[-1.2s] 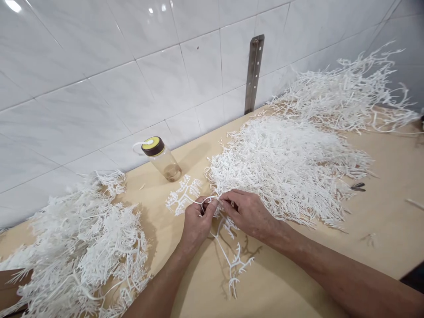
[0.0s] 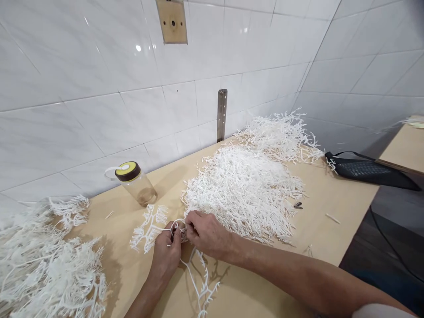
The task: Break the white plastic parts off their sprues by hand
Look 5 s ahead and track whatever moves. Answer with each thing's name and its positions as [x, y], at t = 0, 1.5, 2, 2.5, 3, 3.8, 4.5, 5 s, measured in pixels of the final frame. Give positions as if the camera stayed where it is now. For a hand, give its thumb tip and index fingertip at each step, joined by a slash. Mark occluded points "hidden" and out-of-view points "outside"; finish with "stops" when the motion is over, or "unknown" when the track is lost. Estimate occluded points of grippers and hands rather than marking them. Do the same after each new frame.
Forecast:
left hand: [184, 224]/[184, 234] [185, 222]/[180, 239] [185, 221]/[180, 243] [184, 222]/[181, 242] [186, 223]/[179, 245] [186, 224]/[179, 243] [188, 222]/[185, 234] [181, 219]/[181, 237]
right hand: [188, 225]/[188, 229] [189, 226]/[183, 230] [187, 228]/[185, 232] [187, 230]/[186, 235] [190, 229]/[189, 232] [191, 227]/[188, 232] [195, 222]/[197, 225] [210, 201]/[210, 201]

